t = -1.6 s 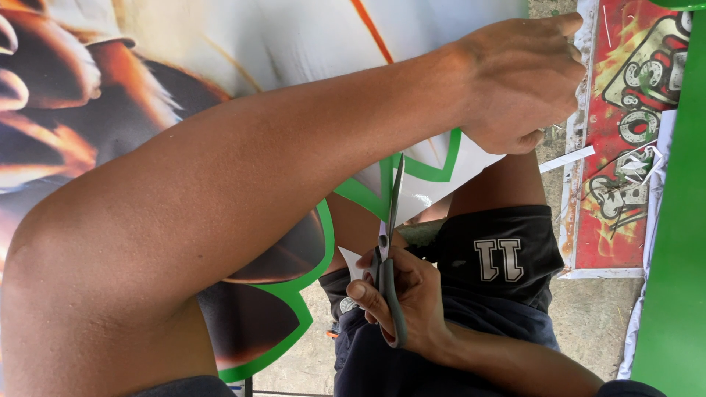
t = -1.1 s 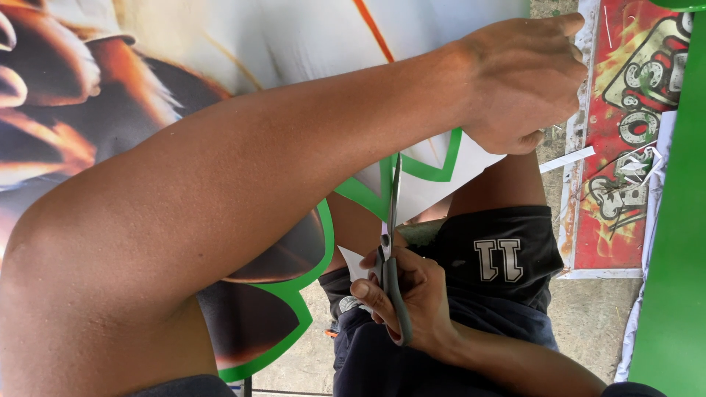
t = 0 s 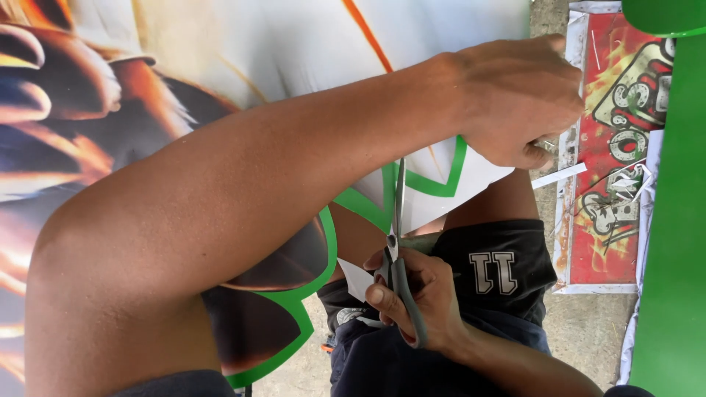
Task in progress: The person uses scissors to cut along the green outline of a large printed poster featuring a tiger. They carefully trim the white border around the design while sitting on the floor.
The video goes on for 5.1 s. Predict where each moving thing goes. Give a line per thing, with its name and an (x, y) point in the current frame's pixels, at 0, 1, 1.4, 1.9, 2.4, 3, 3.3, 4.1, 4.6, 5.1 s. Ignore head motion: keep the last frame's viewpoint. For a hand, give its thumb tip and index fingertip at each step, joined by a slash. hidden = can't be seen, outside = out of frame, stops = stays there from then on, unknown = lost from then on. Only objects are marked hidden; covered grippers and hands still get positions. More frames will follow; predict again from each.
large printed poster with green outline: (248, 72) (250, 69) (249, 66) (187, 11) (130, 123) (82, 103) (94, 88) (121, 216) (161, 209) (175, 212)
grey-handled scissors: (393, 248) (394, 245) (389, 246) (551, 153) (478, 109) (369, 201) (444, 168) (513, 283) (377, 342) (381, 328)
left hand: (544, 161)/(501, 125) (539, 164)/(504, 126) (540, 163)/(501, 125) (562, 163)/(504, 146) (30, 54)/outside outside outside/(402, 336) (327, 355)/(308, 301) (337, 337)/(306, 296) (337, 338)/(301, 296)
right hand: (369, 290)/(369, 272) (368, 285)/(373, 271) (367, 291)/(368, 266) (553, 133)/(524, 110) (435, 120)/(450, 105) (352, 184)/(349, 200) (422, 167)/(417, 157) (448, 304)/(464, 289) outside/(360, 370) outside/(361, 366)

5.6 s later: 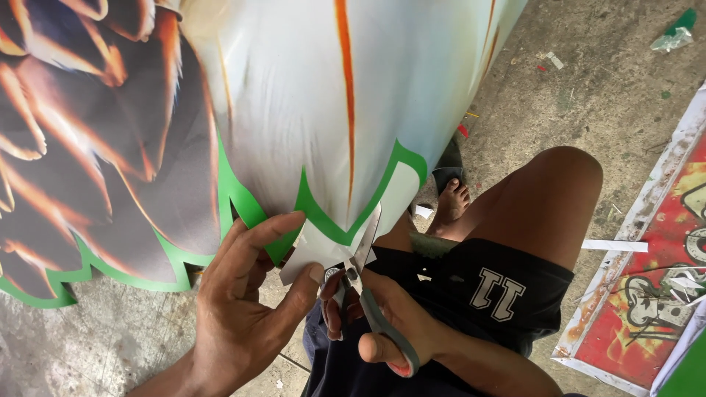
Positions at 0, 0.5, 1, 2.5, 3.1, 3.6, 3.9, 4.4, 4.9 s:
large printed poster with green outline: (232, 105) (228, 108) (229, 112) (204, 103) (195, 120) stops
grey-handled scissors: (353, 276) (354, 278) (354, 277) (390, 290) (390, 286) (388, 286) (387, 286) (379, 291) (376, 294)
left hand: (314, 269)/(298, 219) (314, 266)/(297, 218) (314, 267)/(299, 217) (303, 288)/(278, 201) (300, 286)/(279, 201) stops
right hand: (367, 348)/(322, 300) (366, 346)/(332, 309) (365, 342)/(332, 310) (430, 376)/(398, 314) (425, 370)/(403, 313) (420, 368)/(398, 312) (413, 367)/(399, 317) (401, 370)/(392, 327) (392, 371)/(385, 330)

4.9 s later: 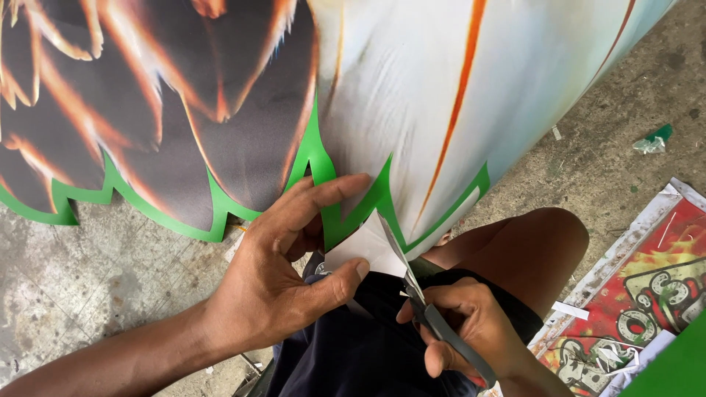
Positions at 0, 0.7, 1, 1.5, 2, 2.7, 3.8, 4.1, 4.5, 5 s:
large printed poster with green outline: (318, 79) (314, 47) (315, 54) (318, 57) (312, 59) (317, 57) (308, 61) (317, 52) (352, 61) (408, 82)
grey-handled scissors: (413, 291) (404, 293) (402, 289) (403, 289) (401, 287) (397, 282) (396, 286) (408, 303) (391, 281) (391, 265)
white triangular paper offcut: hidden hidden hidden hidden hidden (366, 248) (368, 258) (363, 269) stops
left hand: (361, 264)/(365, 181) (366, 240)/(366, 181) (363, 242)/(367, 182) (364, 242)/(367, 183) (364, 243)/(361, 178) (365, 245)/(360, 179) (362, 250)/(358, 178) (363, 272)/(362, 177) (380, 263)/(394, 196) (404, 273)/(411, 209)
right hand: (430, 364)/(405, 328) (404, 361)/(390, 329) (412, 354)/(388, 317) (401, 353)/(390, 319) (397, 351)/(388, 315) (404, 338)/(381, 300) (415, 351)/(368, 294) (426, 363)/(387, 314) (393, 335)/(347, 296) (392, 297)/(339, 274)

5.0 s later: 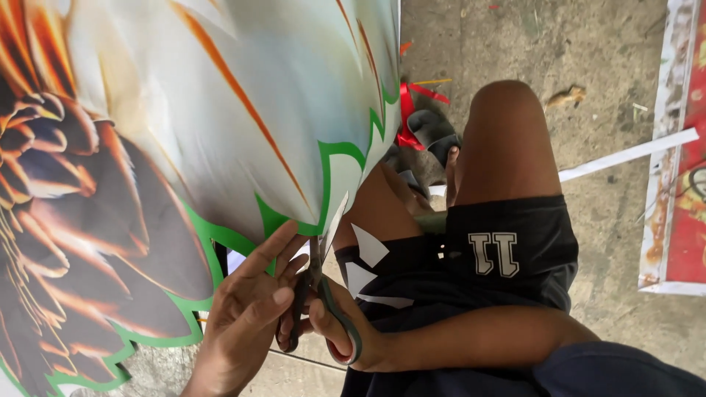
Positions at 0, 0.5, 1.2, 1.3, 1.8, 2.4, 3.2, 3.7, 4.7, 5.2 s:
large printed poster with green outline: (171, 160) (187, 168) (206, 168) (207, 169) (209, 171) (211, 173) stops
grey-handled scissors: (316, 273) (321, 259) (324, 254) stops
right hand: (311, 305)/(286, 306) (317, 297)/(294, 293) (324, 294)/(293, 281) (323, 293)/(294, 278) (320, 290)/(294, 269) (321, 286)/(290, 272) (317, 281)/(300, 286) (317, 280)/(300, 292) (311, 285)/(303, 289) (308, 285)/(302, 285)

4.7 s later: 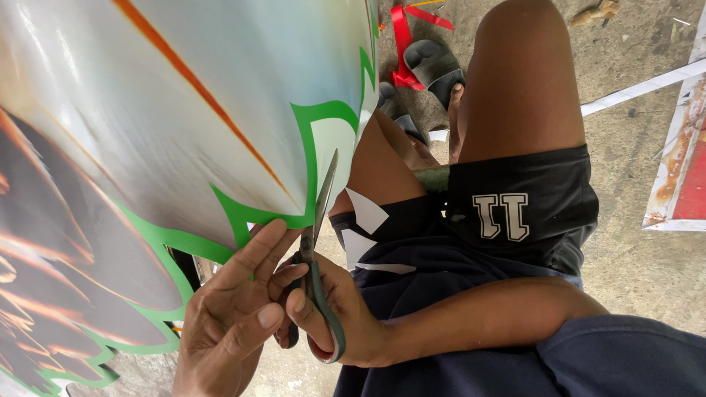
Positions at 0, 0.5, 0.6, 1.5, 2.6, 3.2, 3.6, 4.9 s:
large printed poster with green outline: (149, 165) (146, 163) (146, 163) (99, 96) outside outside hidden outside
grey-handled scissors: (307, 248) (307, 246) (306, 246) (319, 264) (402, 114) outside hidden (391, 258)
right hand: (290, 299)/(285, 293) (289, 296)/(284, 286) (288, 296)/(284, 286) (308, 323)/(288, 287) (378, 88)/(365, 86) outside unknown

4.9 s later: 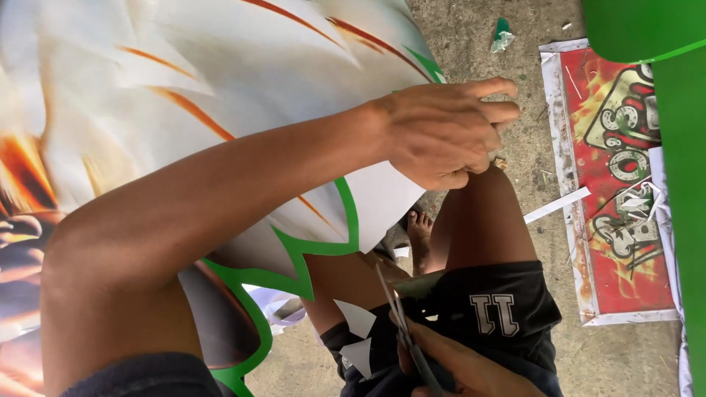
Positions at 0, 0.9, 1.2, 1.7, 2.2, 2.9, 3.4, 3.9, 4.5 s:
large printed poster with green outline: (165, 127) (199, 135) (203, 136) (201, 138) (203, 140) stops
grey-handled scissors: (404, 331) (371, 283) (365, 275) stops
left hand: (468, 182)/(441, 161) (486, 148)/(468, 154) (494, 144)/(464, 152) (501, 154)/(466, 150) (500, 139)/(457, 153) (499, 143)/(468, 150) (498, 146)/(468, 148) (496, 153)/(471, 144) (492, 139)/(465, 145)
right hand: (403, 378)/(399, 313) (383, 341)/(380, 295) (371, 336)/(373, 284) (368, 332)/(373, 286) (365, 327)/(372, 283) (367, 331)/(370, 284) (366, 330)/(373, 286) (365, 324)/(374, 289) (368, 323)/(379, 288)

